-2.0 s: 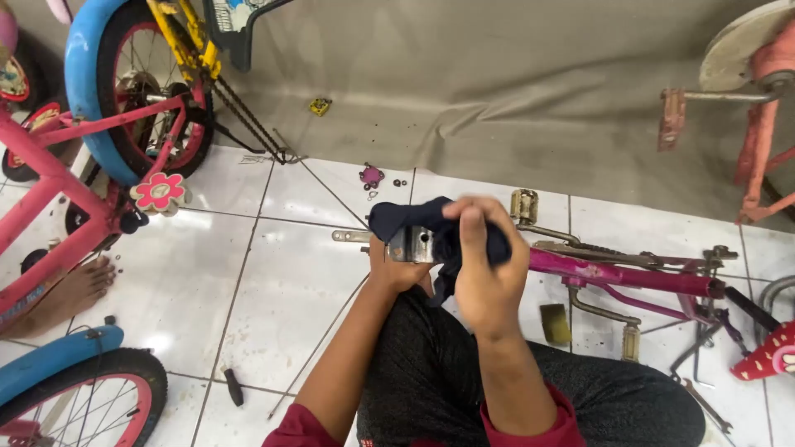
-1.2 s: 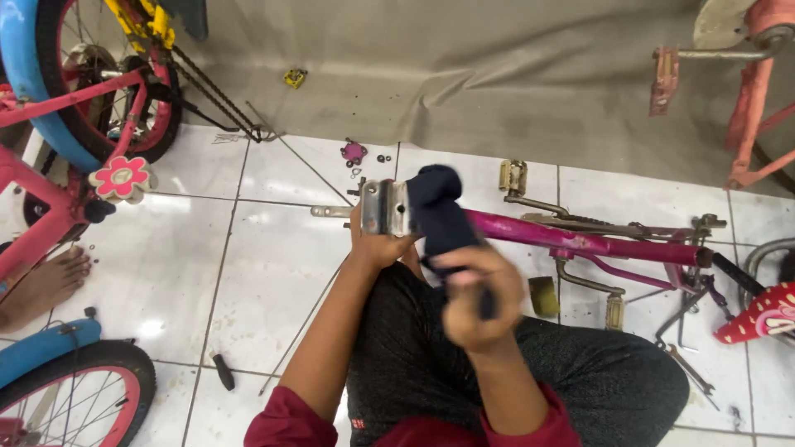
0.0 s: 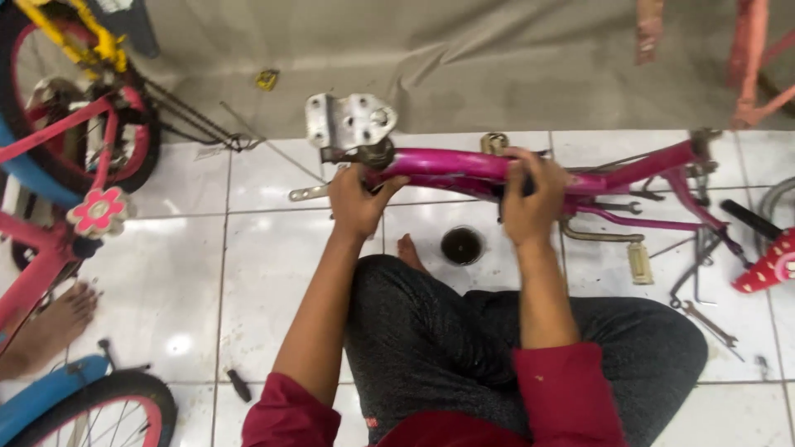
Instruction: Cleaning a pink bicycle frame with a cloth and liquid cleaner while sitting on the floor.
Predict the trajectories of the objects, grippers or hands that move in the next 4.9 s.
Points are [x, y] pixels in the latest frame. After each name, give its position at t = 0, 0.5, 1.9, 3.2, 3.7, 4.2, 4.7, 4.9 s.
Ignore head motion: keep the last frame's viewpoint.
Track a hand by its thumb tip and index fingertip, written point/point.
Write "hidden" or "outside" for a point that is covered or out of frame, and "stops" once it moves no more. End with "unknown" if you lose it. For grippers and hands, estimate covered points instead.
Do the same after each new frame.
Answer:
magenta bicycle frame: [497, 169] [564, 193] [518, 178] [518, 178] [498, 170] stops
dark navy cloth: [519, 186] [527, 184] [558, 200] [482, 192] [386, 212] [395, 212] [385, 210] [385, 214]
left hand: [411, 182]/[380, 181] [423, 194]/[399, 190] [409, 173]/[383, 179] [392, 157]/[382, 154] [397, 155]/[386, 158] [399, 152]/[391, 149] [402, 156]/[390, 138] [397, 149]/[391, 146]
right hand: [509, 163]/[506, 156] [439, 187]/[451, 148] [563, 204]/[545, 169] [447, 228]/[460, 182] [370, 247]/[378, 209] [420, 208]/[407, 187] [381, 215]/[382, 203] [380, 225]/[386, 223]

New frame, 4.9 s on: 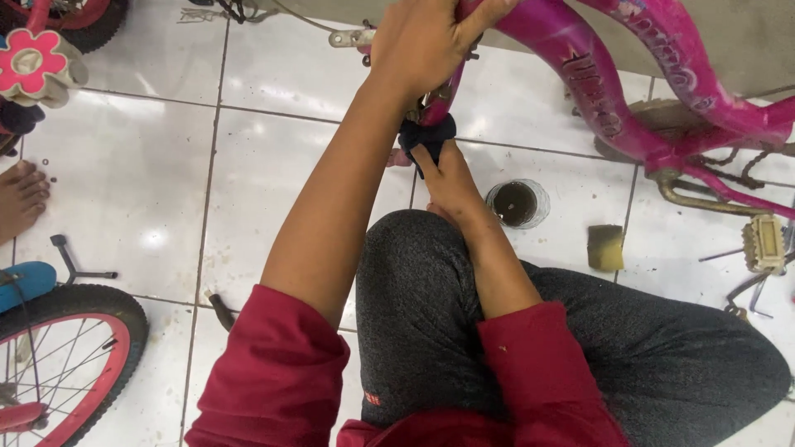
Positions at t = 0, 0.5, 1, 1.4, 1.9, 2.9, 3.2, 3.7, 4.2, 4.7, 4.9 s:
magenta bicycle frame: [681, 75] [689, 75] [694, 71] [690, 73] [689, 64] [655, 60] [648, 58] [659, 62] [670, 61] [702, 71] [702, 77]
dark navy cloth: [427, 137] [407, 168] [432, 139] [417, 153] [409, 160] [395, 192] [394, 205] [397, 197] [411, 194] [439, 145] [458, 148]
left hand: [507, 2]/[479, 12] [506, 2]/[472, 25] outside/[454, 33] [498, 6]/[466, 39] [495, 21]/[474, 43] [501, 2]/[485, 18] outside/[490, 6] outside/[485, 17] [511, 2]/[484, 10] [508, 15]/[487, 6] [501, 22]/[477, 20]
right hand: [420, 150]/[425, 151] [413, 187]/[420, 160] [424, 152]/[426, 133] [404, 165]/[412, 140] [410, 174]/[417, 172] [401, 185]/[390, 167] [400, 203]/[393, 193] [406, 192]/[400, 182] [418, 194]/[417, 198] [435, 175]/[435, 132] [453, 170]/[454, 133]

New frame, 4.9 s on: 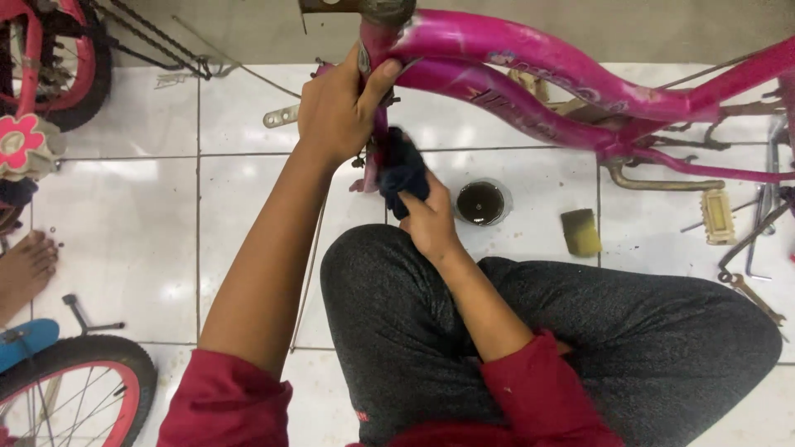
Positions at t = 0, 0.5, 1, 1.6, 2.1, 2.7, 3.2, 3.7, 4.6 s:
magenta bicycle frame: [584, 84] [595, 94] [596, 94] [569, 95] [551, 102] [534, 103] [533, 99] [528, 99] [558, 94]
dark navy cloth: [402, 171] [406, 179] [469, 67] [650, 116] [662, 127] [735, 168] [670, 167] [626, 167] [547, 151]
left hand: [396, 66]/[388, 62] [396, 82]/[383, 94] [384, 108]/[382, 72] [378, 87]/[364, 104] [374, 85]/[354, 103] [371, 79]/[369, 94] [378, 71]/[382, 77] [366, 73]/[365, 93] [388, 73]/[363, 104]
right hand: [400, 192]/[397, 158] [406, 197]/[413, 148] [408, 116]/[427, 26] [603, 145]/[663, 79] [629, 160]/[687, 92] [725, 178]/[677, 188] [641, 179]/[716, 146] [594, 190]/[640, 147] [529, 183]/[557, 124]

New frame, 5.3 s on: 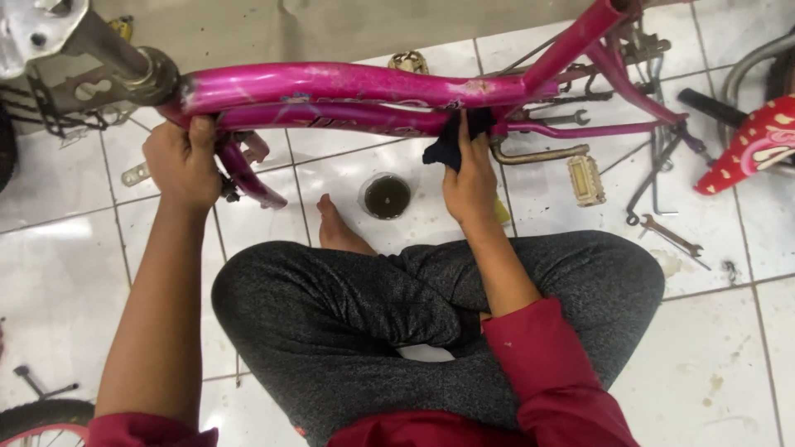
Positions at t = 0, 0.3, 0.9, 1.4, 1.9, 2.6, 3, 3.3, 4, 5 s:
magenta bicycle frame: [397, 89] [399, 89] [392, 87] [392, 89] [389, 91] [382, 95] [385, 93] [390, 92] [391, 89] [381, 92]
dark navy cloth: [455, 137] [396, 144] [428, 144] [483, 147] [447, 177] [444, 175] [441, 189] [434, 184] stops
dirty yellow sponge: [502, 211] [502, 211] [502, 211] [502, 211] [502, 211] [502, 211] [502, 211] [483, 197] [429, 181] [370, 193]
left hand: [199, 121]/[223, 135] [203, 119]/[219, 140] [201, 119]/[221, 135] [200, 119]/[210, 149] [192, 126]/[206, 144] [187, 124]/[213, 130] [189, 122]/[215, 128] [189, 126]/[214, 135] [184, 129]/[206, 135] [194, 127]/[211, 140]
right hand: [451, 161]/[462, 112] [388, 181]/[389, 127] [426, 184]/[425, 123] [490, 184]/[480, 139] [454, 192]/[445, 161] [453, 189]/[446, 155] [444, 225]/[433, 177] [486, 224]/[489, 187] [434, 200]/[439, 169] [368, 196]/[376, 184]

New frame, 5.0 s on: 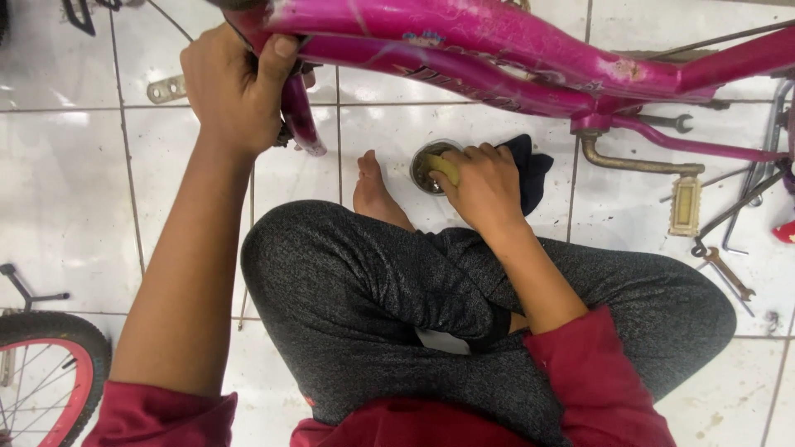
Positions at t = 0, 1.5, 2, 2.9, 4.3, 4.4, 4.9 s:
magenta bicycle frame: [540, 56] [534, 56] [540, 55] [544, 52] [531, 54] [522, 51] [488, 61]
dirty yellow sponge: [442, 169] [445, 162] [445, 169] [441, 170] [637, 180] [702, 188] [634, 196]
left hand: [284, 46]/[286, 66] [291, 44]/[289, 55] [293, 43]/[288, 59] [285, 47]/[295, 63] [271, 49]/[279, 68] [262, 44]/[274, 61] [274, 66]/[291, 36]
right hand: [437, 171]/[449, 159] [443, 178]/[446, 153] [454, 171]/[446, 162] [442, 169]/[443, 165] [629, 184]/[649, 153] [693, 184]/[722, 159] [620, 195]/[619, 183]

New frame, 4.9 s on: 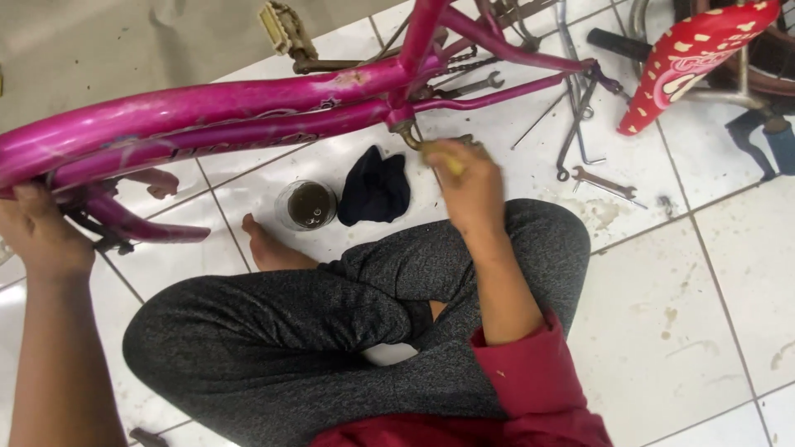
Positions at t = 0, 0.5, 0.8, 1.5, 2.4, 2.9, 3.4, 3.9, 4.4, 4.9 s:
magenta bicycle frame: [261, 102] [257, 98] [260, 98] [225, 120] [230, 108] [230, 107] [228, 107] [231, 106] [222, 102] [216, 105]
dirty yellow sponge: [442, 158] [429, 151] [442, 136] [404, 150] [422, 146] [405, 157] [399, 160] [411, 164] [401, 159] [426, 161]
left hand: [24, 189]/[61, 154] [20, 172]/[63, 142] [17, 194]/[62, 144] outside/[26, 181] outside/[18, 193] outside/[24, 205] outside/[3, 195] outside/[19, 208] outside/[11, 195] outside/[2, 170]
right hand: [430, 162]/[425, 152] [425, 154]/[426, 137] [441, 145]/[436, 129] [396, 158]/[385, 146] [419, 150]/[426, 133] [406, 163]/[400, 137] [387, 164]/[378, 145] [413, 166]/[400, 169] [402, 171]/[394, 166] [435, 167]/[419, 157]

